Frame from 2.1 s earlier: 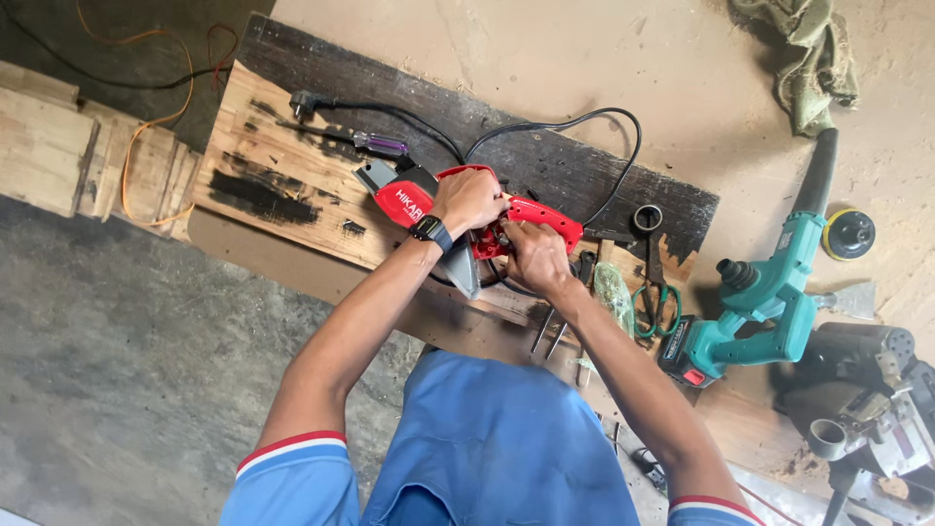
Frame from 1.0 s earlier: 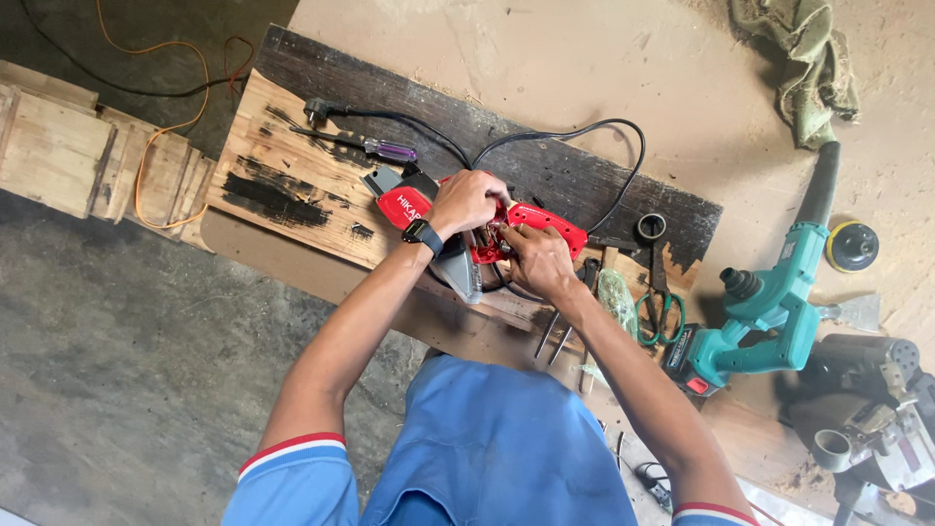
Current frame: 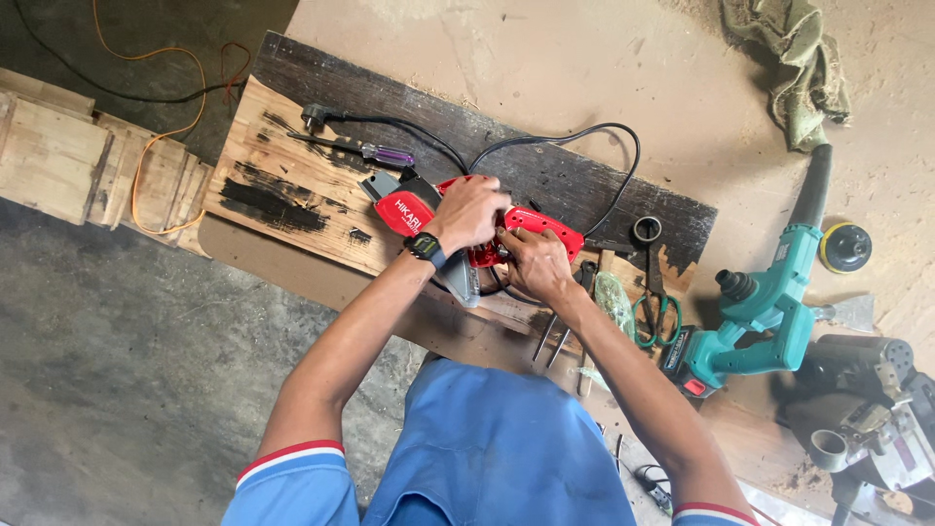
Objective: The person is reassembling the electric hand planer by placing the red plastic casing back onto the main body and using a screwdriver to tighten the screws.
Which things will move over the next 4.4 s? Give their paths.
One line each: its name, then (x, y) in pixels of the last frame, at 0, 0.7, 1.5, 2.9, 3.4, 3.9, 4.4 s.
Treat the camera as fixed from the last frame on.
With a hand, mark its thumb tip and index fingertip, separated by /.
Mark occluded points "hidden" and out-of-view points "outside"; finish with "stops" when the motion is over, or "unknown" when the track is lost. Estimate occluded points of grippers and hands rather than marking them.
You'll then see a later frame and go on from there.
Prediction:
left hand: (488, 215)/(501, 216) (465, 204)/(480, 191) (481, 233)/(498, 220) (303, 219)/(300, 211) (297, 212)/(292, 206) (483, 255)/(480, 253) (509, 227)/(506, 228)
right hand: (510, 261)/(497, 233) (512, 258)/(501, 236) (514, 252)/(502, 229) (619, 281)/(635, 260) (604, 268)/(628, 253) (542, 232)/(538, 217) (507, 224)/(502, 221)

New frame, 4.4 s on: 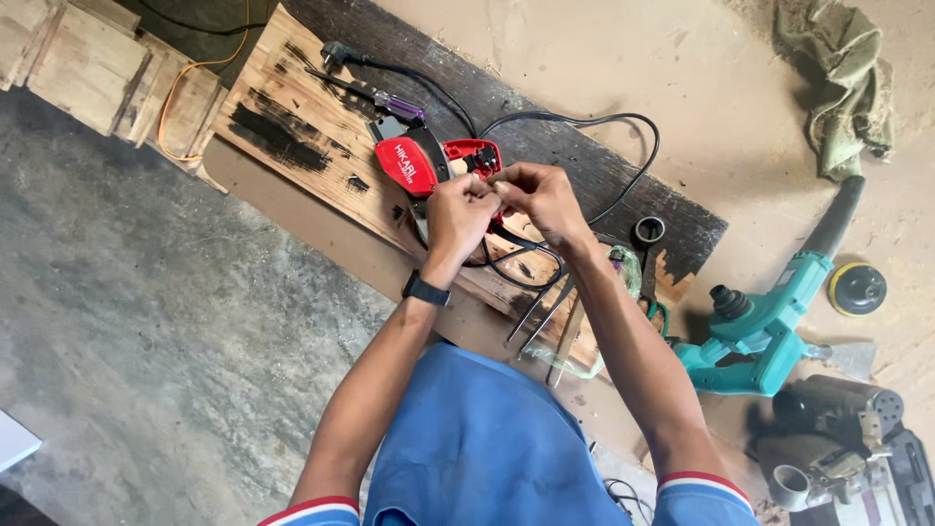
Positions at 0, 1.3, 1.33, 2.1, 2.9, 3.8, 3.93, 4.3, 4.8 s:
left hand: (498, 191)/(495, 192) (464, 227)/(472, 206) (460, 225)/(468, 204) (467, 201)/(468, 194) (474, 215)/(475, 206) stops
right hand: (494, 185)/(490, 181) (488, 213)/(486, 205) (487, 214)/(486, 206) (486, 214)/(485, 210) (489, 215)/(487, 211) (488, 211)/(487, 195) stops

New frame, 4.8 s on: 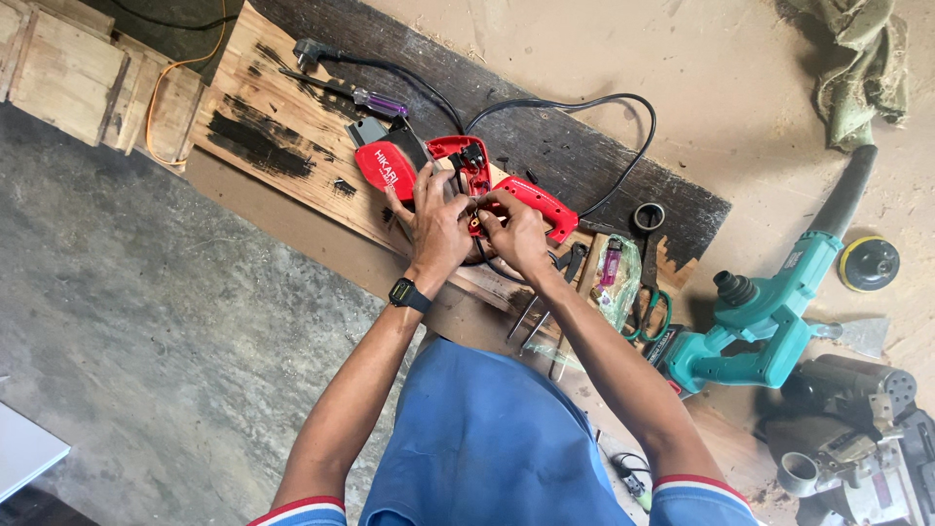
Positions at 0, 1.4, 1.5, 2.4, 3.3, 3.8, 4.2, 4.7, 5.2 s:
red electric hand planer: (443, 183) (440, 183) (442, 183) (440, 184) (441, 184) (445, 184) (439, 182) (408, 181) (427, 179)
purple-handled screwdriver: (355, 96) (355, 96) (355, 96) (355, 96) (355, 96) (355, 96) (355, 96) (357, 102) (361, 74)
left hand: (467, 221)/(469, 210) (465, 232)/(467, 223) (463, 232)/(467, 226) (465, 234)/(463, 226) (472, 233)/(469, 222) (483, 227)/(486, 221) (481, 226)/(483, 218) (473, 226)/(475, 187) (475, 236)/(483, 217)
right hand: (481, 214)/(476, 201) (483, 219)/(484, 214) (484, 218)/(484, 213) (480, 221)/(479, 217) (584, 218)/(590, 203) (582, 325)/(587, 316) (458, 162)/(467, 157) (403, 111)/(411, 105) (397, 70)/(413, 60)

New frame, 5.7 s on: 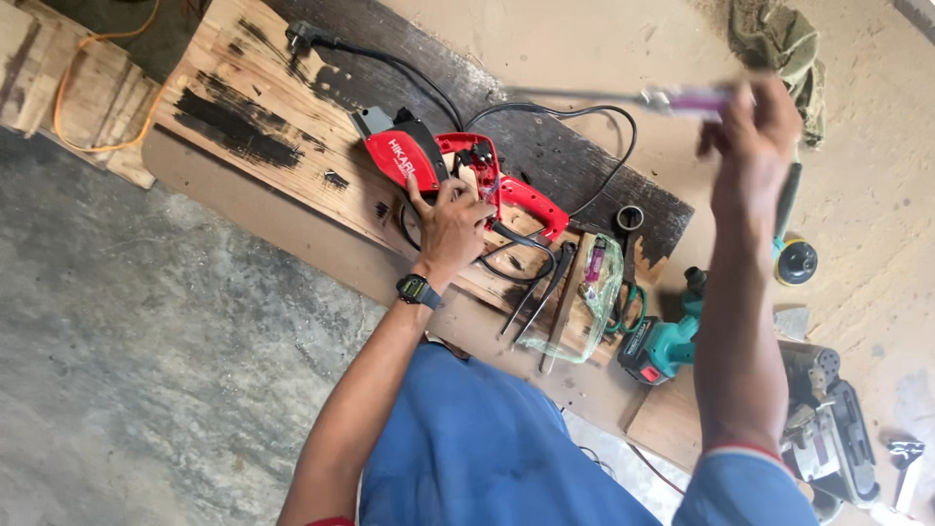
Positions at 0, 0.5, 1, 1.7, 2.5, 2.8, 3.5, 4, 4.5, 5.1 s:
purple-handled screwdriver: (650, 99) (622, 242) (563, 242) hidden hidden hidden hidden hidden hidden hidden
left hand: (479, 220)/(492, 211) (486, 220)/(493, 214) (485, 219)/(490, 212) (486, 222)/(487, 207) (489, 222)/(485, 194) (489, 228)/(483, 191) (478, 226)/(483, 213) (478, 225)/(479, 212) (478, 222)/(482, 207) (475, 228)/(477, 218)
right hand: (729, 86)/(716, 96) (657, 246)/(660, 220) (588, 233)/(598, 215) (527, 233)/(472, 213) (482, 216)/(482, 202) (502, 228)/(487, 217) (492, 208)/(499, 187) (491, 206)/(512, 191) (498, 196)/(507, 185) (490, 191)/(500, 182)

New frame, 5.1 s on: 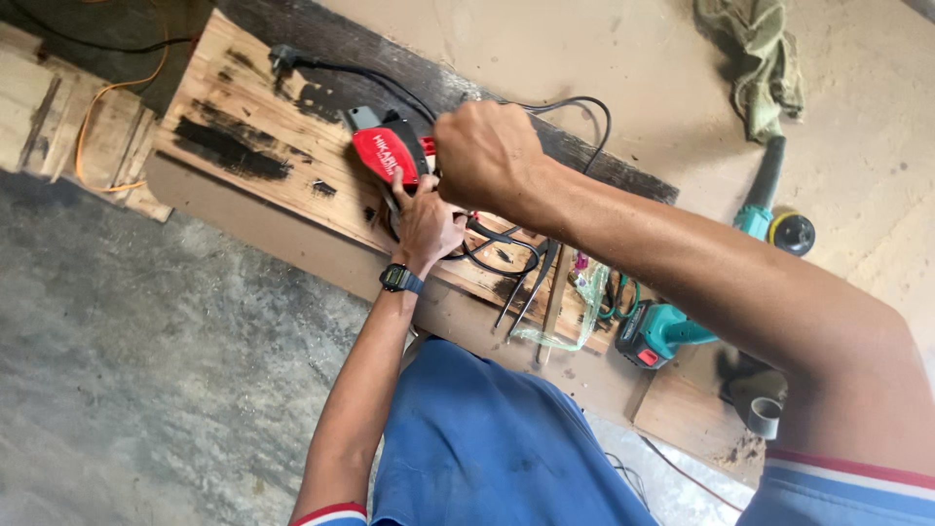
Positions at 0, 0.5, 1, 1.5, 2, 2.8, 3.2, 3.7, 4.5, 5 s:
purple-handled screwdriver: hidden hidden hidden hidden hidden hidden hidden (606, 218) (533, 228) (526, 233)
left hand: (459, 219)/(461, 209) (460, 217)/(462, 211) (463, 216)/(462, 214) (459, 218)/(459, 210) (461, 218)/(461, 213) (451, 218)/(442, 214) (455, 221)/(464, 211) stops
right hand: (458, 173)/(467, 164) (475, 180)/(470, 176) (451, 170)/(440, 179) (447, 170)/(430, 162) (477, 152)/(480, 169) (466, 163)/(468, 167) (486, 136)/(520, 128) (641, 221)/(638, 214) (563, 235)/(557, 227) (548, 238)/(546, 232)

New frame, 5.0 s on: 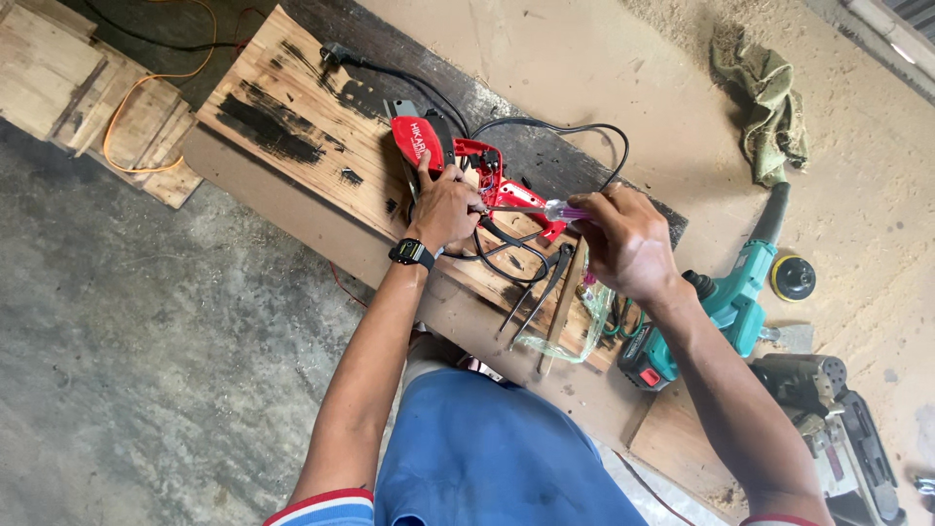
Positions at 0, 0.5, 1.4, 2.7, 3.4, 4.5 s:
right hand: (572, 218)/(571, 210) (572, 218)/(570, 210) (510, 166)/(498, 155) (492, 127)/(495, 136) (515, 152)/(524, 159) (502, 151)/(472, 123)

